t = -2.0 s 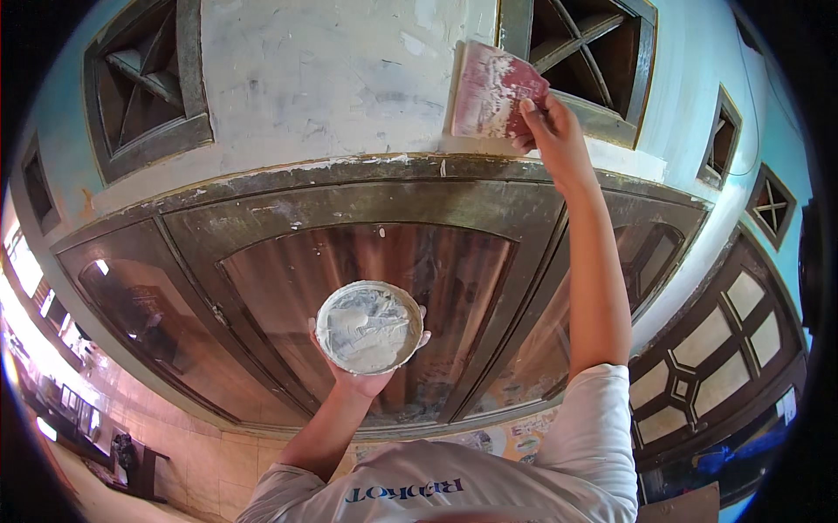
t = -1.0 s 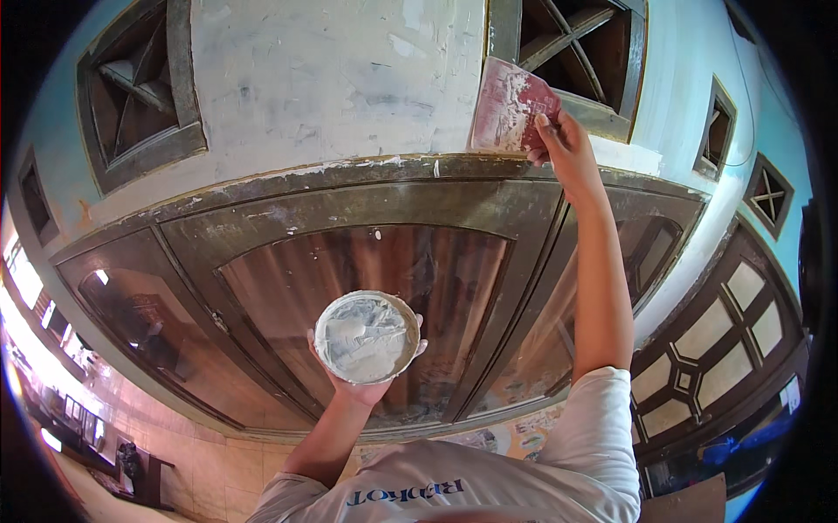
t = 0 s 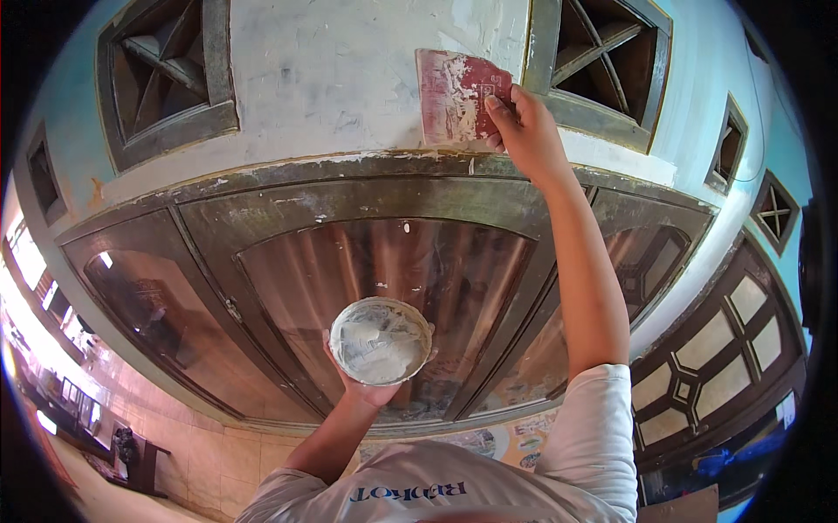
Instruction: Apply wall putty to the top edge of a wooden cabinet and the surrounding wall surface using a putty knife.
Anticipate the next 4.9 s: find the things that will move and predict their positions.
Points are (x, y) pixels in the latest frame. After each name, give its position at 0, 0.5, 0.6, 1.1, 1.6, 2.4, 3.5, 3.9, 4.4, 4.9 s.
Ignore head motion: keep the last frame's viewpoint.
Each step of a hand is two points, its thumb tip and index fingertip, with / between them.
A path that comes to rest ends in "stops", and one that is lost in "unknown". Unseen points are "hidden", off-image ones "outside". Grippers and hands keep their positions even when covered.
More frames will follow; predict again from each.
red plastic putty scraper: (461, 98) (468, 109) (478, 111) (479, 85) (463, 104) (388, 318) (439, 347) (437, 312) (404, 245) (381, 12)
round tub of white putty: (380, 341) (368, 349) (365, 352) (362, 359) (350, 366) (373, 371) (419, 371) (379, 347) (352, 302) (347, 302)
left hand: (325, 331)/(384, 305) (313, 338)/(375, 313) (311, 342)/(372, 316) (309, 351)/(365, 325) (300, 356)/(355, 332) (320, 358)/(370, 333) (367, 364)/(414, 334) (324, 348)/(366, 316) (288, 301)/(344, 260) (291, 295)/(350, 261)
right hand: (488, 100)/(499, 116) (493, 110)/(493, 121) (501, 116)/(498, 123) (487, 115)/(479, 120) (465, 129)/(454, 132) (419, 318)/(417, 308) (456, 342)/(448, 330) (457, 314)/(454, 305) (429, 229)/(430, 219) outside

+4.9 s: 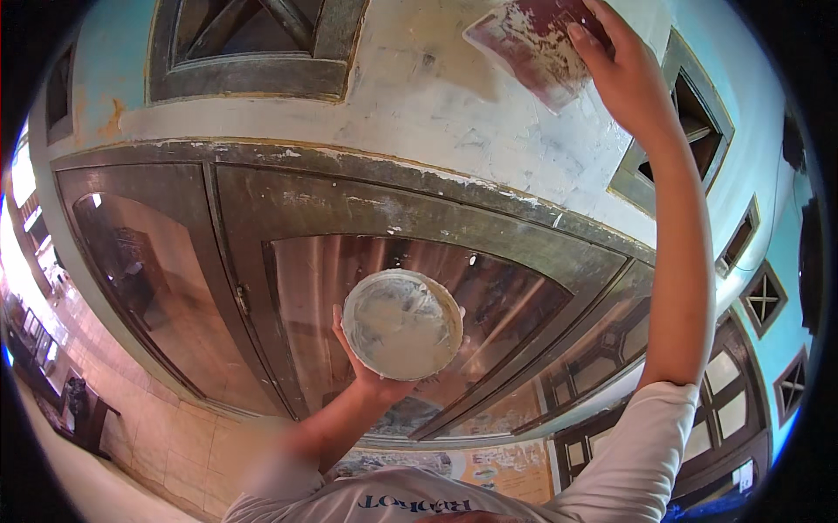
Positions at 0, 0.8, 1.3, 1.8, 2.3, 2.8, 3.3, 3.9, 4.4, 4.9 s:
red plastic putty scraper: (537, 44) (535, 28) (527, 29) (590, 14) outside outside outside outside outside outside
round tub of white putty: (402, 326) (391, 334) (387, 336) (383, 336) (390, 343) (387, 338) (368, 337) (358, 337) (349, 341) (357, 343)
left hand: (337, 305)/(411, 281) (332, 319)/(391, 296) (328, 321)/(389, 299) (320, 317)/(392, 296) (328, 321)/(404, 303) (323, 321)/(393, 300) (309, 323)/(368, 301) (299, 324)/(364, 300) (290, 325)/(359, 303) (299, 325)/(367, 305)
right hand: (575, 27)/(575, 10) (564, 0)/outside outside outside (669, 17)/outside outside outside outside outside outside

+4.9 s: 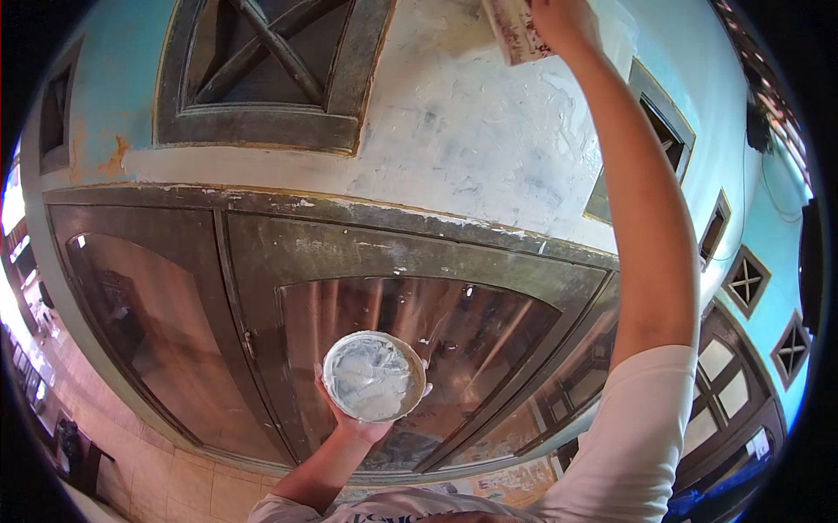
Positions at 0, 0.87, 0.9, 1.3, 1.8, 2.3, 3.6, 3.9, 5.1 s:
red plastic putty scraper: (519, 26) (515, 35) (506, 35) (527, 35) (584, 53) (588, 62) (531, 40) (478, 36) (477, 20)
round tub of white putty: (373, 377) (376, 376) (375, 376) (376, 375) (375, 376) (374, 379) (395, 385) (380, 385) (353, 381)
left hand: (316, 364)/(379, 341) (319, 366)/(383, 342) (320, 366)/(384, 342) (319, 364)/(384, 340) (320, 363)/(380, 341) (319, 366)/(381, 344) (337, 374)/(400, 351) (321, 380)/(377, 354) (297, 372)/(357, 347)
right hand: outside outside outside outside (611, 22)/(617, 26) (611, 30)/(620, 34) (559, 33)/(550, 3) (515, 12)/outside outside

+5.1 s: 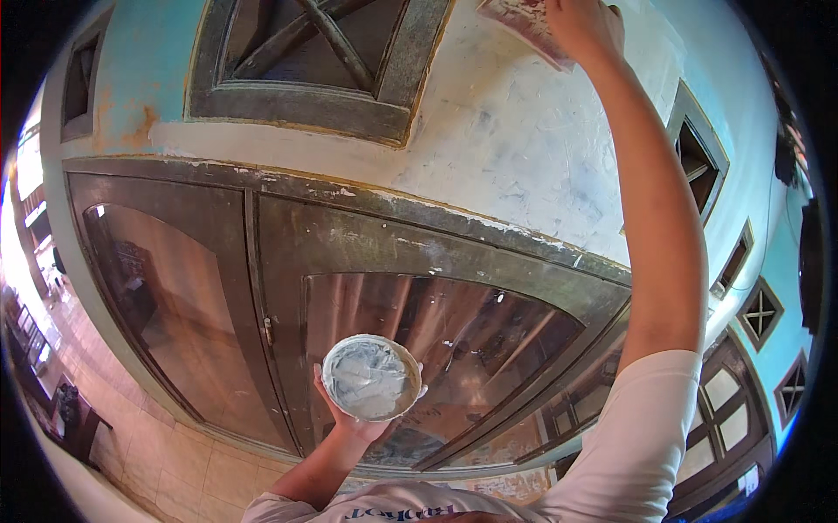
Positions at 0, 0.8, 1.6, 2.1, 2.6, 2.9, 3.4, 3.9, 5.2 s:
red plastic putty scraper: (529, 22) (439, 373) (502, 386) (515, 436) (497, 423) (482, 441) (457, 423) (492, 393) (487, 390)
round tub of white putty: (371, 378) (417, 395) (478, 395) (486, 415) (488, 427) (462, 421) (441, 420) (437, 415) (462, 420)
left hand: (314, 364)/(378, 344) (361, 378)/(420, 359) (428, 382)/(479, 366) (436, 400)/(492, 388) (438, 422)/(487, 399) (401, 417)/(460, 392) (381, 415)/(435, 392) (383, 419)/(414, 379) (422, 383)/(472, 378)
right hand: outside (449, 367)/(457, 356) (524, 386)/(527, 377) (531, 447)/(529, 438) (521, 428)/(519, 421) (498, 454)/(493, 446) (480, 437)/(476, 425) (512, 380)/(512, 387) (502, 375)/(515, 376)

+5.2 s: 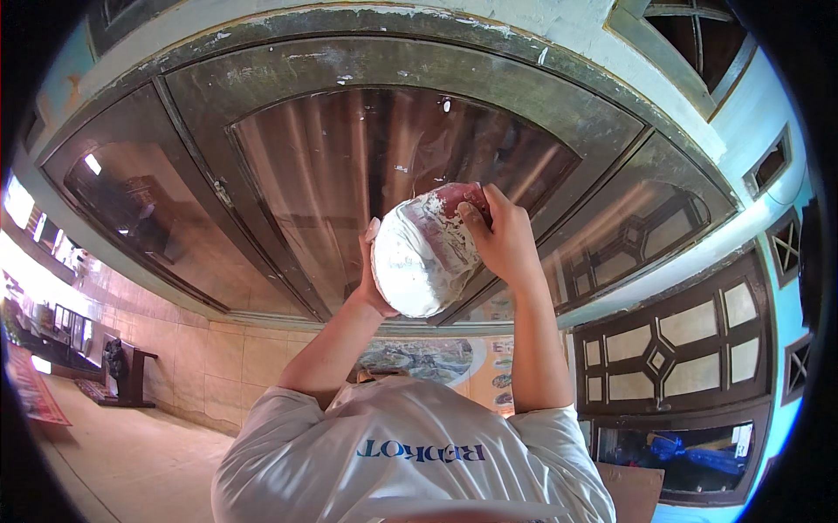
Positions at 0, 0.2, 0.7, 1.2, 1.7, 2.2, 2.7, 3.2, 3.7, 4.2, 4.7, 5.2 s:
red plastic putty scraper: (446, 225) (440, 223) (434, 235) (445, 242) (437, 234) (438, 220) (433, 234) (426, 248) (421, 258) (449, 229) (449, 250) (440, 235)
round tub of white putty: (419, 261) (422, 263) (427, 268) (426, 262) (429, 268) (417, 263) (408, 258) (397, 259) (405, 263) (417, 271) stops
left hand: (367, 217)/(430, 210) (371, 213)/(436, 213) (388, 214)/(450, 220) (373, 212)/(446, 215) (377, 213)/(449, 215) (363, 220)/(425, 214) (350, 233)/(401, 220) (347, 243)/(382, 224) (363, 258)/(387, 231) (357, 267)/(396, 227) (368, 299)/(401, 240) (355, 254)/(410, 227)
right hand: (464, 205)/(482, 209) (460, 204)/(476, 202) (445, 223)/(457, 212) (474, 245)/(478, 228) (465, 232)/(463, 212) (442, 205)/(449, 190) (436, 219)/(443, 212) (439, 235)/(441, 230) (432, 245)/(425, 239) (475, 225)/(477, 228) (473, 261)/(478, 254) (465, 254)/(473, 246)

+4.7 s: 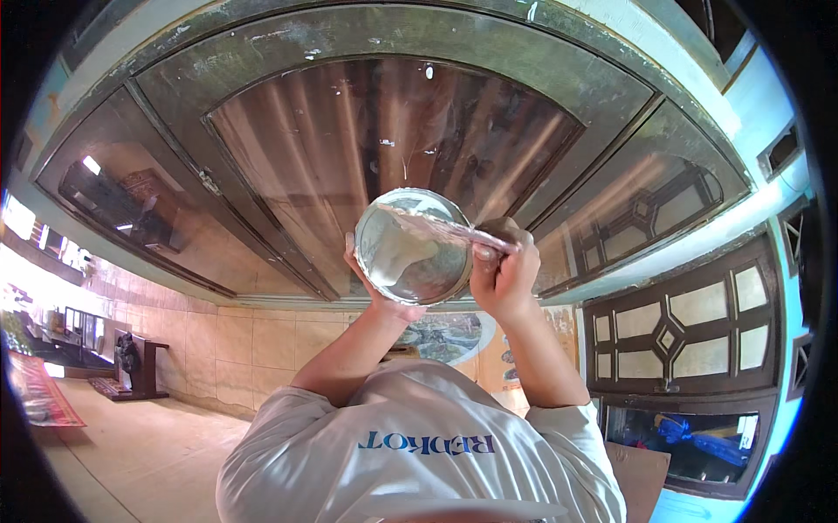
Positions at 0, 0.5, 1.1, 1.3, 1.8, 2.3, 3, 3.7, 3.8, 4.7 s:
red plastic putty scraper: (443, 229) (433, 211) (434, 219) (432, 225) (422, 215) (474, 201) (459, 209) (432, 207) (426, 210) (397, 260)
round tub of white putty: (412, 247) (412, 250) (412, 264) (414, 267) (411, 264) (410, 255) (412, 252) (424, 262) (425, 265) (418, 269)
left hand: (357, 283)/(391, 218) (344, 234)/(402, 203) (339, 249)/(403, 212) (343, 249)/(406, 216) (340, 248)/(404, 212) (337, 246)/(397, 209) (340, 230)/(407, 197) (379, 198)/(446, 189) (380, 200)/(444, 191) (367, 211)/(428, 217)
right hand: (469, 240)/(474, 232) (461, 232)/(469, 224) (460, 239)/(473, 238) (461, 248)/(474, 246) (460, 242)/(470, 238) (505, 217)/(500, 212) (489, 190)/(504, 200) (450, 188)/(466, 182) (446, 193)/(455, 181) (426, 260)/(405, 258)

